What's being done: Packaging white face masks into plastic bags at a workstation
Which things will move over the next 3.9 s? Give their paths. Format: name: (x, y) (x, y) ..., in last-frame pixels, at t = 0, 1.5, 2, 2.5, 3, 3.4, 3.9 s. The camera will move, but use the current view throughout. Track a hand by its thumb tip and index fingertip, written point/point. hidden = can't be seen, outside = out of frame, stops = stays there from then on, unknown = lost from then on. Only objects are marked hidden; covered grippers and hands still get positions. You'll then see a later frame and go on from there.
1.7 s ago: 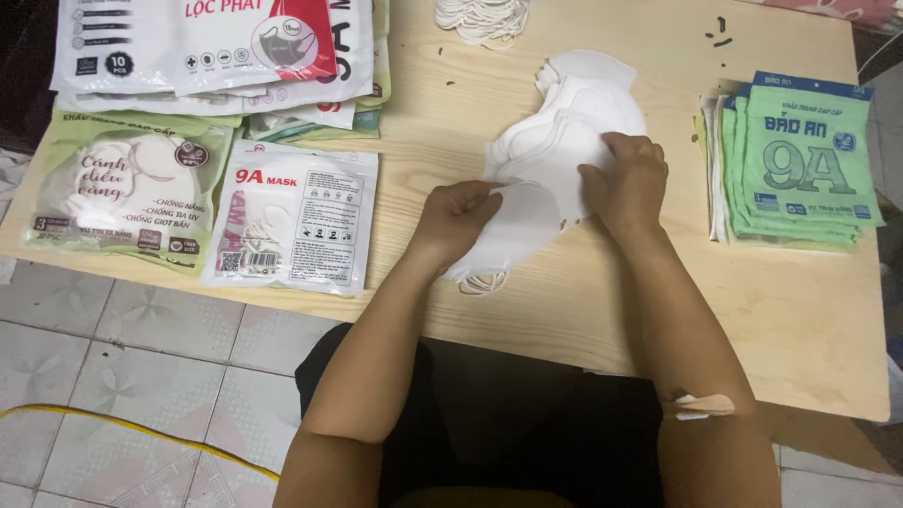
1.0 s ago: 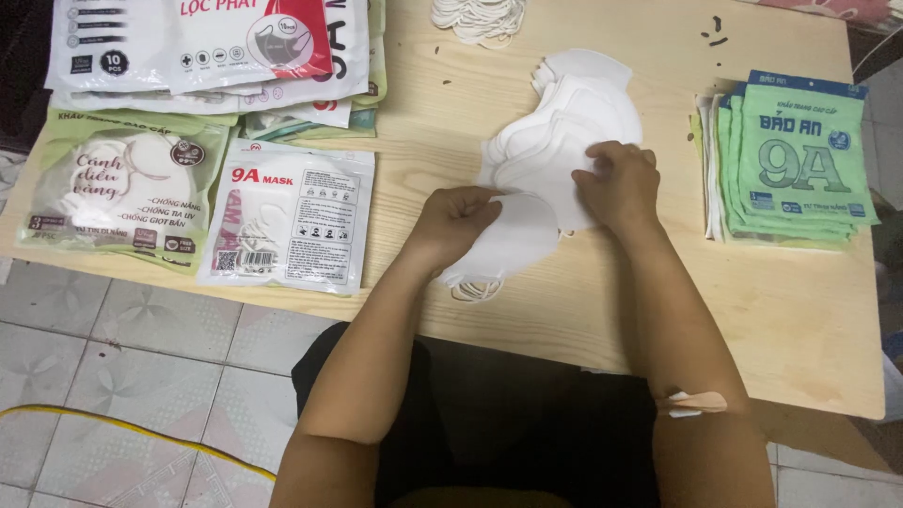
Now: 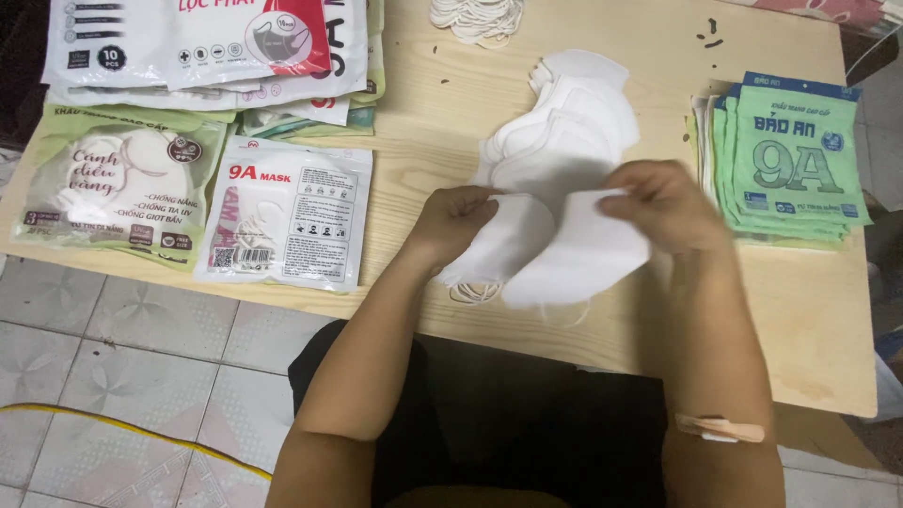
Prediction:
stack of white face masks: (498, 243) (534, 279) (521, 259) (480, 249) (502, 254) (510, 241) (510, 242)
white face mask: hidden (544, 179) (549, 178) (556, 248) (523, 246) hidden hidden
left hand: (502, 201)/(505, 195) (533, 244)/(541, 231) (515, 220)/(521, 204) (495, 197)/(497, 189) (513, 208)/(510, 194) stops
right hand: (605, 205)/(601, 194) (574, 179)/(593, 164) (598, 165)/(613, 157) (561, 198)/(557, 195) (526, 208)/(527, 209) (574, 164)/(579, 154) (587, 177)/(599, 160)

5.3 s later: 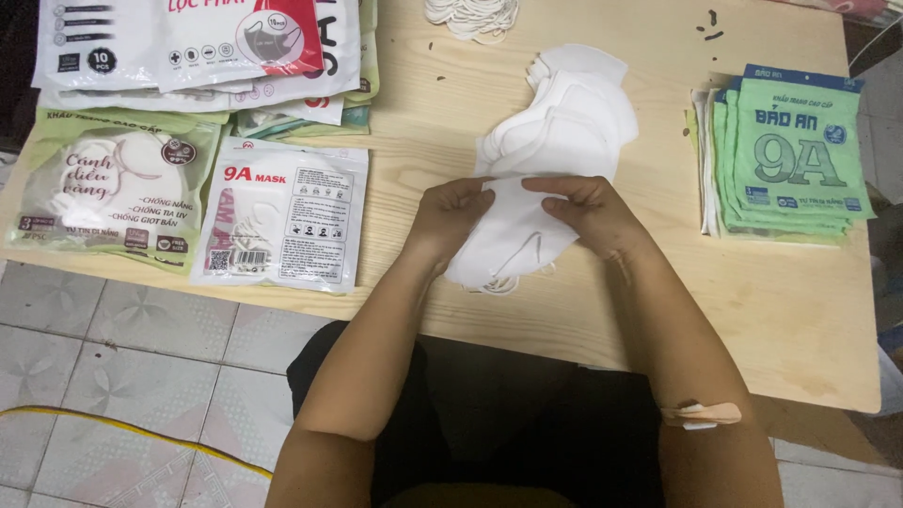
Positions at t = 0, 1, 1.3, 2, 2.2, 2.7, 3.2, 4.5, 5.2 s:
stack of white face masks: (501, 247) (505, 236) (505, 235) (480, 242) (493, 244) (494, 244) (505, 236) stops
white face mask: hidden (550, 159) (550, 164) (550, 217) (518, 232) (510, 230) (511, 230) hidden hidden
left hand: (496, 191)/(498, 184) (491, 194)/(494, 183) (489, 194)/(494, 182) (486, 193)/(492, 181) (490, 191)/(492, 182) (487, 191)/(494, 184) (493, 193)/(496, 183) (483, 206)/(505, 196) (480, 203)/(501, 194)
right hand: (542, 211)/(527, 187) (572, 178)/(592, 131) (573, 178)/(585, 154) (576, 192)/(584, 141) (542, 209)/(543, 172) (541, 196)/(545, 179) (548, 180)/(550, 177) (578, 177)/(606, 142) (610, 151)/(625, 138)

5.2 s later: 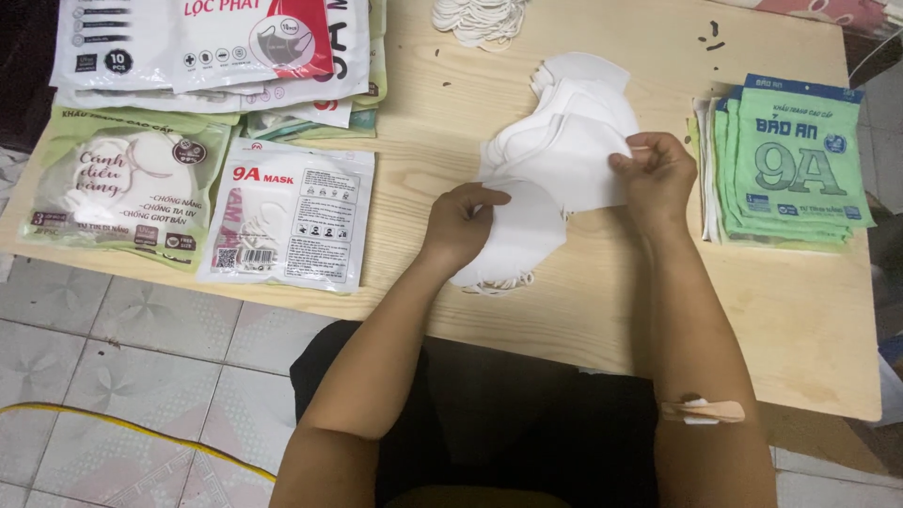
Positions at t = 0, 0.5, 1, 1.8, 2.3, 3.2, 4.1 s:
white face mask: (576, 165) (603, 127) (529, 235) hidden hidden hidden hidden
white face mask: hidden hidden hidden (567, 155) (598, 140) (519, 236) hidden
white face mask: hidden hidden hidden hidden hidden (570, 143) (611, 138)
left hand: (486, 206)/(507, 196) (486, 207)/(505, 195) (507, 184)/(507, 191) (494, 191)/(499, 200) (493, 193)/(489, 192) (501, 192)/(509, 194) (491, 193)/(498, 192)
right hand: (614, 156)/(629, 143) (682, 124)/(685, 120) (557, 189)/(554, 184) (578, 181)/(615, 141) (612, 150)/(645, 135) (525, 200)/(524, 199) (664, 120)/(669, 119)

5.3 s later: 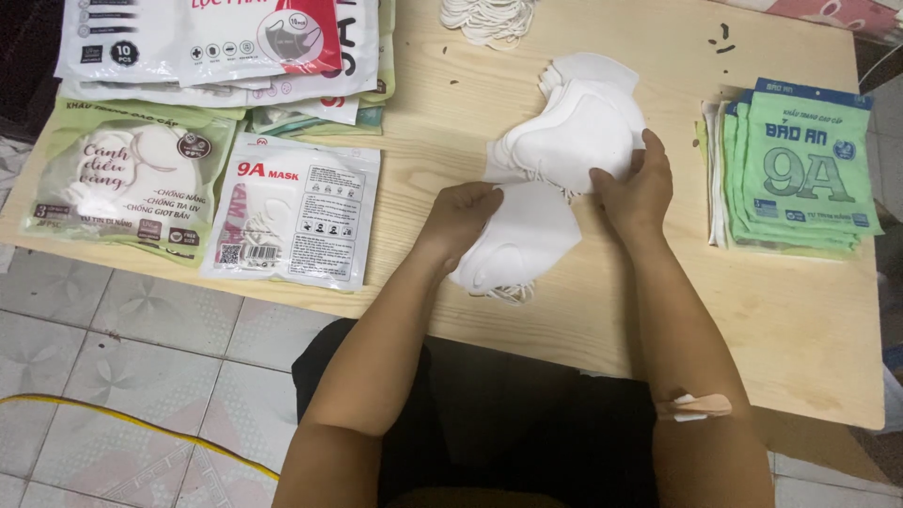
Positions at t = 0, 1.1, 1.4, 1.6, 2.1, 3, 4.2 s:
white face mask: (576, 138) (522, 232) hidden hidden hidden hidden hidden
white face mask: hidden (573, 135) (573, 135) (573, 135) (596, 138) (516, 232) hidden
right hand: (599, 173)/(650, 137) (551, 195)/(556, 192) (596, 163)/(607, 150) (598, 172)/(644, 139) (647, 135)/(654, 138) (541, 208)/(547, 204) (596, 153)/(620, 133)

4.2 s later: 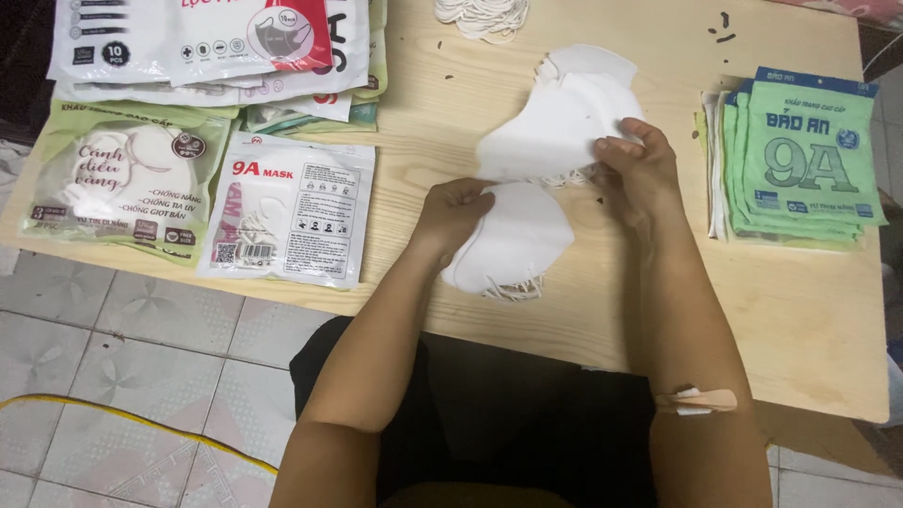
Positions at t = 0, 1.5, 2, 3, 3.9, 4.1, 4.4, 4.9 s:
white face mask: (556, 133) (517, 224) (515, 236) (514, 237) hidden hidden hidden hidden
white face mask: hidden (569, 125) (569, 125) (594, 132) (517, 227) (516, 229) (516, 234) hidden
right hand: (594, 146)/(619, 126) (562, 211)/(564, 213) (598, 153)/(627, 131) (626, 150)/(637, 137) (551, 229)/(557, 215) (548, 233)/(557, 223) (543, 232)/(553, 223) (588, 134)/(637, 99)

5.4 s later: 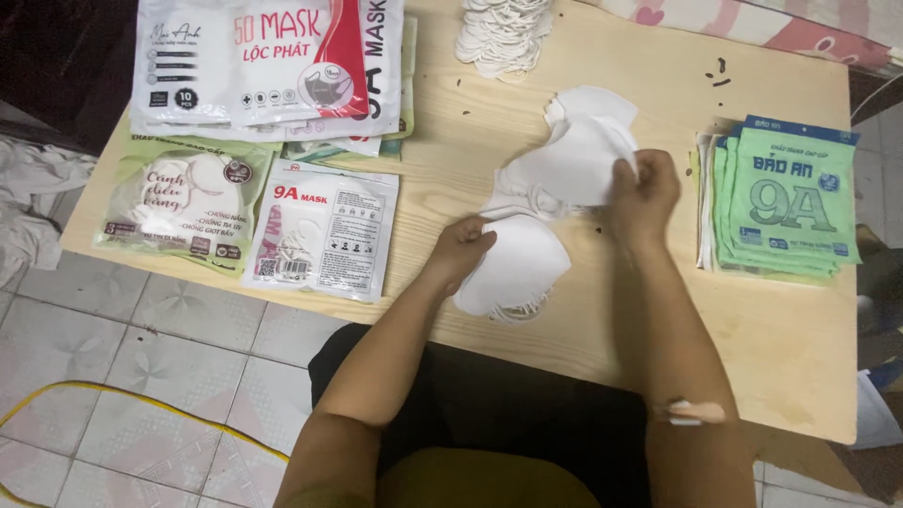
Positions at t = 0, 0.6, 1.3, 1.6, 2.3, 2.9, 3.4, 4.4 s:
stack of white face masks: (514, 265) (509, 272) (512, 266) (512, 265) (501, 276) (508, 272) (492, 276) (520, 270)
white face mask: (578, 164) (520, 261) hidden hidden hidden hidden hidden hidden
white face mask: hidden (567, 161) (567, 161) (570, 164) (533, 258) (520, 260) (540, 271) hidden
left hand: (497, 233)/(498, 227) (503, 231)/(504, 229) (503, 234)/(503, 229) (503, 231)/(502, 226) (497, 230)/(499, 228) (500, 228)/(503, 229) (498, 232)/(501, 232) (499, 251)/(502, 212)
right hand: (621, 162)/(632, 156) (551, 244)/(559, 240) (579, 173)/(625, 140) (603, 161)/(614, 158) (566, 234)/(579, 225) (551, 237)/(559, 228) (569, 232)/(575, 223) (588, 170)/(606, 159)

